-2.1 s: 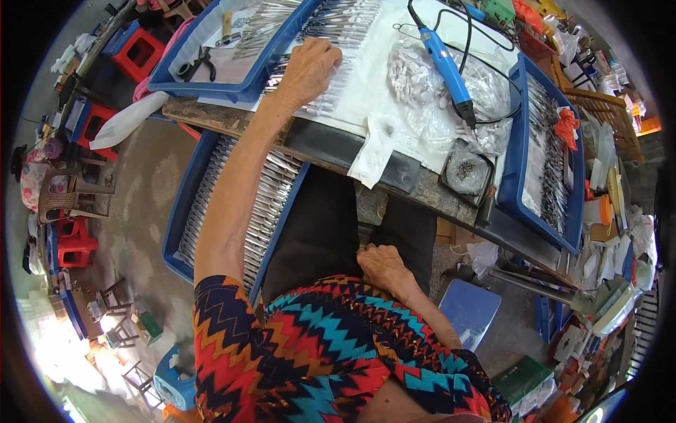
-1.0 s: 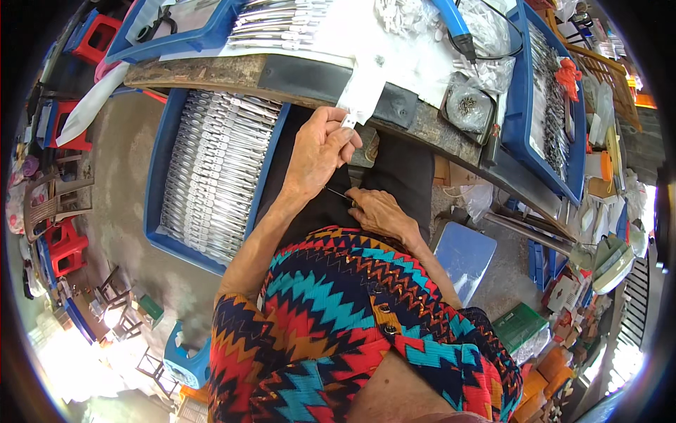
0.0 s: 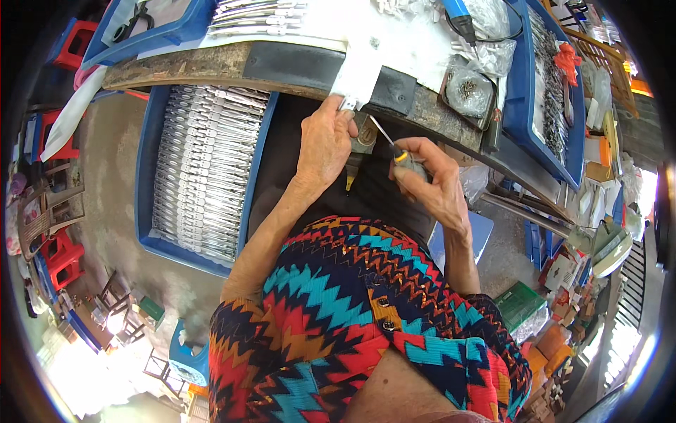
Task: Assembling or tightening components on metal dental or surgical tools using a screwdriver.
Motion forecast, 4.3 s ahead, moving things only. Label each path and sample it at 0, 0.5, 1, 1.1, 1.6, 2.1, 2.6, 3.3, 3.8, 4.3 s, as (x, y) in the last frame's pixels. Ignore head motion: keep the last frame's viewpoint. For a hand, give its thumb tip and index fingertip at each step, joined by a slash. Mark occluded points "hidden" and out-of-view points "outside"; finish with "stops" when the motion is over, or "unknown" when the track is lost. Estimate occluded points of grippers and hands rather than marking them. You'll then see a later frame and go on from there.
grey and yellow screwdriver: (401, 157) (387, 143) (392, 143) (378, 127) (378, 129) (392, 143) (388, 137) (391, 142) (387, 143) (383, 139)
right hand: (397, 173)/(394, 149) (387, 156)/(384, 136) (394, 153)/(387, 125) (397, 158)/(386, 126) (395, 160)/(382, 127) (396, 134)/(381, 128) (388, 145)/(380, 128) (393, 135)/(379, 128) (389, 145)/(377, 132) (384, 144)/(374, 129)

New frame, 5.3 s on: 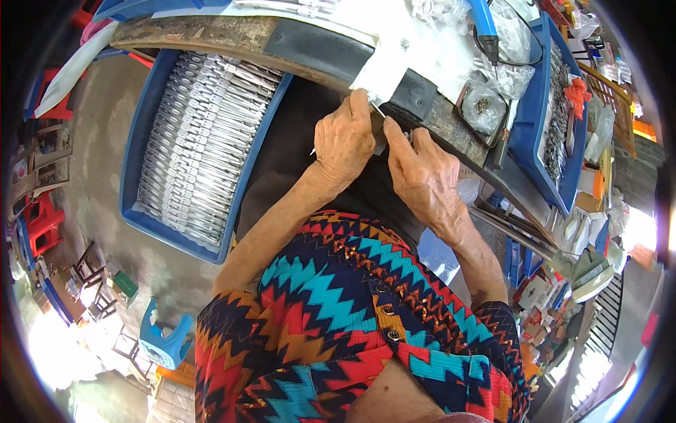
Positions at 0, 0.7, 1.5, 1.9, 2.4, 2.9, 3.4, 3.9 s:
grey and yellow screwdriver: (389, 121) (403, 138) (396, 141) (400, 140) (403, 145) (383, 160) (342, 156) (353, 157)
silver metal drafting compass: (371, 100) (371, 97) (367, 98) (366, 97) (360, 97) (322, 139) (314, 147) (321, 147)
left hand: (366, 116)/(362, 105) (364, 112)/(360, 102) (367, 114)/(360, 103) (366, 111)/(360, 100) (360, 106)/(355, 94) (327, 117)/(339, 117) (310, 125)/(323, 124) (320, 149)/(326, 144)
right hand: (396, 154)/(392, 123) (415, 131)/(391, 117) (392, 145)/(387, 132) (399, 134)/(390, 124) (406, 147)/(392, 128) (372, 171)/(368, 160) (325, 166)/(332, 161) (336, 167)/(342, 160)

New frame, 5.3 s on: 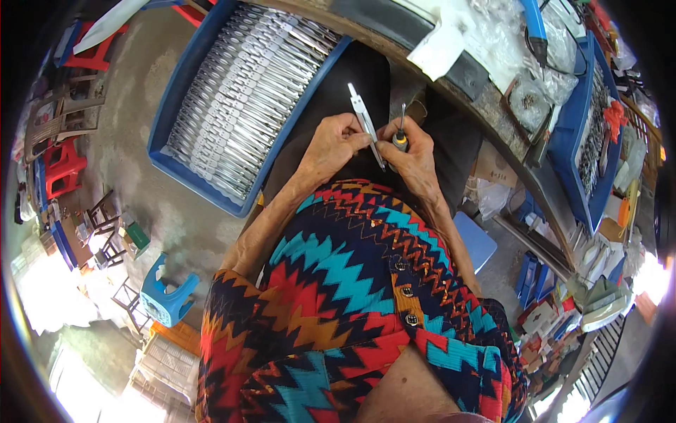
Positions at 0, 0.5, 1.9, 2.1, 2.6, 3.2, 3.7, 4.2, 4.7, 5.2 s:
grey and yellow screwdriver: (400, 139) (405, 141) (391, 153) (389, 153) (384, 155) (384, 155) (384, 154) (380, 145) stops
silver metal drafting compass: (367, 125) (333, 108) (269, 73) (273, 73) (278, 73) (275, 74) (279, 76) hidden hidden hidden
left hand: (368, 137)/(365, 138) (323, 95)/(324, 102) (267, 66)/(256, 65) (267, 68)/(255, 66) (277, 74)/(260, 66) (272, 68)/(262, 64) (266, 67)/(260, 65) (267, 74)/(266, 70) outside outside
right hand: (379, 146)/(385, 140) (385, 146)/(389, 142) (384, 159)/(387, 151) (382, 158)/(386, 149) (381, 162)/(383, 151) (381, 161)/(384, 150) (381, 162)/(384, 151) (373, 152)/(378, 140) (367, 146)/(376, 129) (365, 147)/(375, 139)

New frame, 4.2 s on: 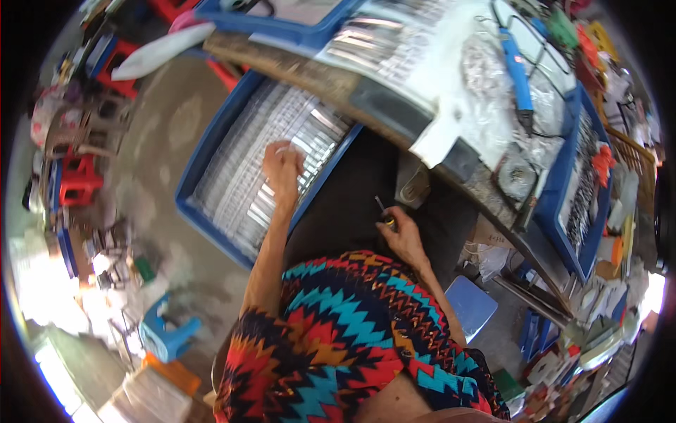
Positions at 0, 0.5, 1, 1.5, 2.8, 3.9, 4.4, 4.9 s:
grey and yellow screwdriver: (388, 219) (386, 216) (384, 216) (392, 210) (394, 221) (448, 202) (448, 202) (450, 194)
silver metal drafting compass: hidden hidden hidden hidden (410, 166) (421, 160) stops
left hand: (294, 146)/(293, 142) (391, 63)/(383, 64) (400, 63)/(414, 53) (402, 57)/(415, 49) (414, 171)/(418, 167) (422, 162)/(422, 169) (423, 162)/(424, 166) (423, 167)/(421, 161)
right hand: (382, 225)/(387, 214) (377, 219)/(385, 204) (374, 221)/(384, 213) (381, 217)/(388, 210) (387, 226)/(390, 209) (445, 213)/(449, 194) (446, 211)/(449, 193) (451, 213)/(451, 190)

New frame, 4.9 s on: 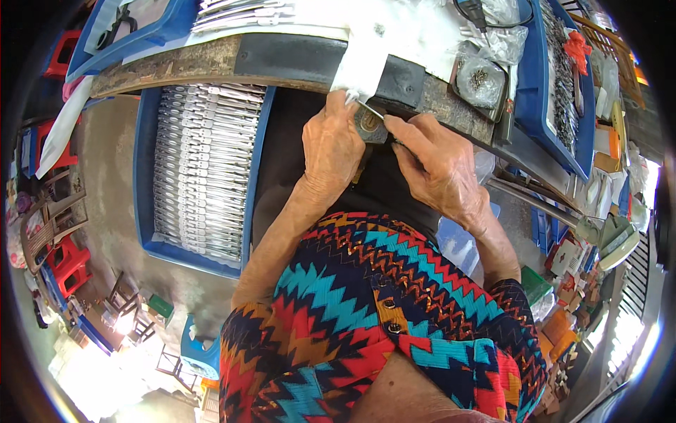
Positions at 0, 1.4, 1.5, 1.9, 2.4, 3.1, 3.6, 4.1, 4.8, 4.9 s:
right hand: (404, 151)/(394, 124) (393, 140)/(386, 120) (392, 139)/(385, 120) (396, 136)/(386, 127) (399, 143)/(384, 125) (391, 144)/(382, 121) (396, 152)/(383, 119) (394, 143)/(387, 115) stops

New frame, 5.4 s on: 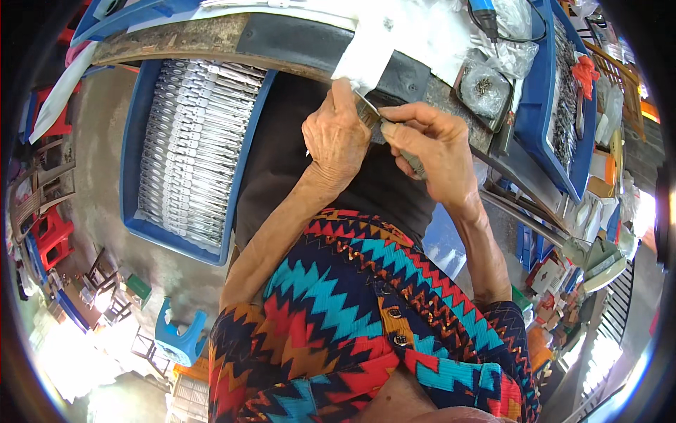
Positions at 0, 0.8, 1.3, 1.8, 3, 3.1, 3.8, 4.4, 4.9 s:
grey and yellow screwdriver: (392, 130) (393, 128) (389, 125) (395, 128) (363, 163) (361, 163) (364, 159) (365, 164) (367, 164)
silver metal drafting compass: (355, 90) (352, 90) (352, 91) (350, 88) (303, 149) (304, 150) (331, 164) stops
left hand: (355, 102)/(347, 94) (353, 96)/(347, 91) (352, 96)/(348, 89) (352, 96)/(345, 90) (309, 134)/(316, 124) (309, 135)/(317, 125) (332, 159)/(336, 150) (336, 175)/(334, 181) (335, 171)/(333, 181)
right hand: (391, 129)/(383, 122) (393, 139)/(388, 117) (388, 135)/(383, 119) (393, 135)/(386, 123) (341, 182)/(344, 169) (339, 180)/(343, 167) (345, 177)/(349, 170) stops

